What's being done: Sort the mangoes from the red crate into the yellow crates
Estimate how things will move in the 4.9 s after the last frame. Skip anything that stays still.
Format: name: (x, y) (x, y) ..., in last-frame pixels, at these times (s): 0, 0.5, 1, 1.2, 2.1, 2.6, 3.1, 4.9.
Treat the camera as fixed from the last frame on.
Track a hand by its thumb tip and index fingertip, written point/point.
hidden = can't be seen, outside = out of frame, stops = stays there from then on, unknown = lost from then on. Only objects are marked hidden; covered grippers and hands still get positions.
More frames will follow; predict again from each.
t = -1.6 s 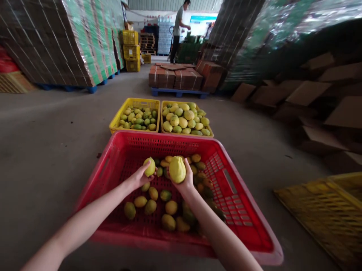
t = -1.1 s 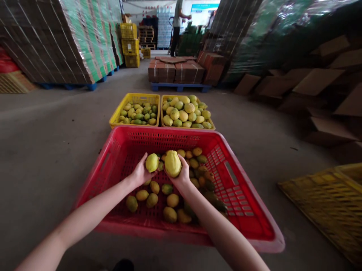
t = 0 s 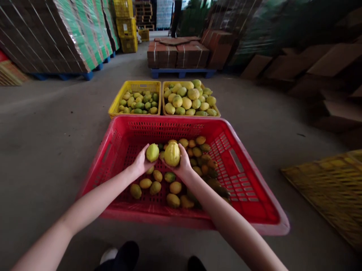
small yellow-green mango: (152, 153) (152, 153) (154, 148) (153, 145) (154, 145) (151, 148) (154, 144) hidden
large bumpy yellow mango: (172, 154) (173, 155) (178, 144) (178, 142) (175, 142) (173, 149) (175, 143) (186, 149)
left hand: (150, 146)/(155, 146) (149, 145)/(155, 146) (156, 144)/(154, 142) (160, 153)/(154, 138) (161, 151)/(155, 139) (146, 139)/(156, 148) (158, 146)/(153, 138) (135, 113)/(133, 116)
right hand: (178, 146)/(171, 148) (178, 144)/(173, 147) (174, 143)/(183, 141) (169, 147)/(182, 137) (167, 147)/(180, 137) (178, 142)/(167, 147) (167, 147)/(179, 142) (191, 139)/(182, 141)

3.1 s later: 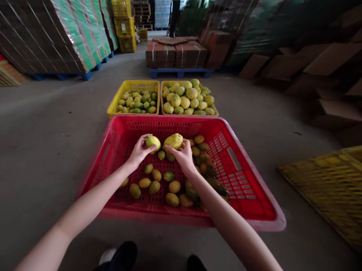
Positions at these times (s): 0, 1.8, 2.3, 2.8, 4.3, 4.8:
large bumpy yellow mango: (174, 142) (184, 147) (201, 134) hidden hidden hidden
large round yellow mango: hidden hidden (183, 142) (183, 142) (169, 153) (174, 150)
left hand: (157, 144)/(152, 137) (133, 112)/(131, 116) (121, 128)/(111, 121) (122, 127)/(111, 121) (122, 129)/(110, 116) (159, 173)/(160, 172)
right hand: (166, 145)/(177, 141) (189, 138)/(181, 139) (205, 130)/(200, 129) unknown

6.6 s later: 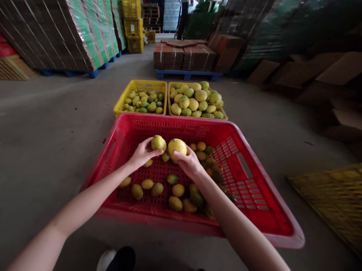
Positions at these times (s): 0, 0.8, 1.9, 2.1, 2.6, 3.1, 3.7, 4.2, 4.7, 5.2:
large round yellow mango: (177, 148) (177, 147) (174, 157) (175, 158) (175, 156) (171, 161) (174, 165) (175, 162) (176, 168) (170, 157)
small oval yellow mango: (158, 144) (160, 144) (153, 153) (153, 153) (153, 155) (150, 155) (153, 161) (152, 159) (153, 163) (151, 151)
left hand: (165, 151)/(160, 141) (163, 152)/(160, 138) (149, 145)/(159, 148) (152, 143)/(157, 148) (153, 144)/(157, 149) (148, 146)/(154, 149) (157, 147)/(161, 157) (156, 146)/(160, 154) (159, 149)/(161, 163) (150, 144)/(156, 146)
right hand: (173, 152)/(175, 144) (171, 153)/(179, 141) (177, 144)/(173, 151) (180, 146)/(171, 151) (178, 147)/(170, 150) (175, 152)/(169, 154) (173, 152)/(167, 156) (178, 147)/(169, 152) (175, 152)/(169, 160) (176, 149)/(169, 148)

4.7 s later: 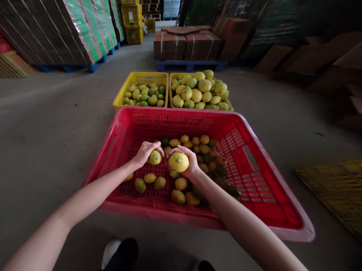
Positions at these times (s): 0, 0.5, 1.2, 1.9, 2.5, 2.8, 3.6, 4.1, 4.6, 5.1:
large round yellow mango: (178, 161) (172, 151) (176, 150) (176, 141) (176, 142) (175, 141) (177, 149) (182, 153) (182, 160) (182, 147)
small oval yellow mango: (155, 157) (153, 145) (157, 148) (161, 142) (160, 139) (159, 136) (153, 141) (150, 148) (152, 155) (152, 145)
left hand: (160, 142)/(163, 157) (151, 138)/(157, 139) (155, 140)/(162, 149) (166, 152)/(162, 138) (164, 148)/(161, 134) (156, 136)/(156, 134) (150, 133)/(158, 136) (150, 135)/(157, 143) (158, 140)/(161, 154) (150, 140)/(160, 135)
right hand: (177, 145)/(170, 154) (178, 143)/(171, 141) (181, 143)/(170, 148) (171, 147)/(177, 135) (170, 148)/(179, 137) (176, 143)/(177, 138) (179, 140)/(174, 140) (183, 139)/(175, 145) (179, 147)/(172, 153) (187, 141)/(177, 137)

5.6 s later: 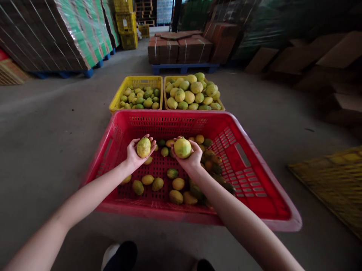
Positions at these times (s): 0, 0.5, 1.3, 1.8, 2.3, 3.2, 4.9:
large round yellow mango: (182, 148) (182, 149) (184, 149) (184, 149) (183, 150) hidden (205, 104)
small oval yellow mango: (144, 148) (142, 147) (135, 126) (130, 114) hidden hidden hidden

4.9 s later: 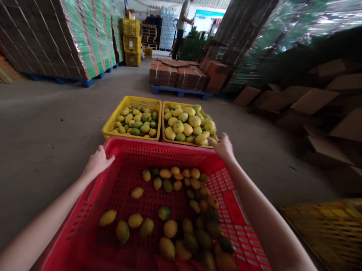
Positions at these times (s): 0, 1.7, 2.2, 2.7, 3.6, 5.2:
oblong greenish mango: hidden hidden (212, 110) (220, 117) (243, 138) (243, 138)
left hand: (113, 155)/(103, 151) (114, 156)/(103, 154) (113, 156)/(104, 154) (114, 156)/(103, 153) (114, 157)/(101, 149) (133, 181)/(140, 178)
right hand: (211, 138)/(220, 134) (198, 110)/(204, 107) (205, 108)/(202, 109) (248, 129)/(240, 127) (195, 203)/(197, 201) unknown

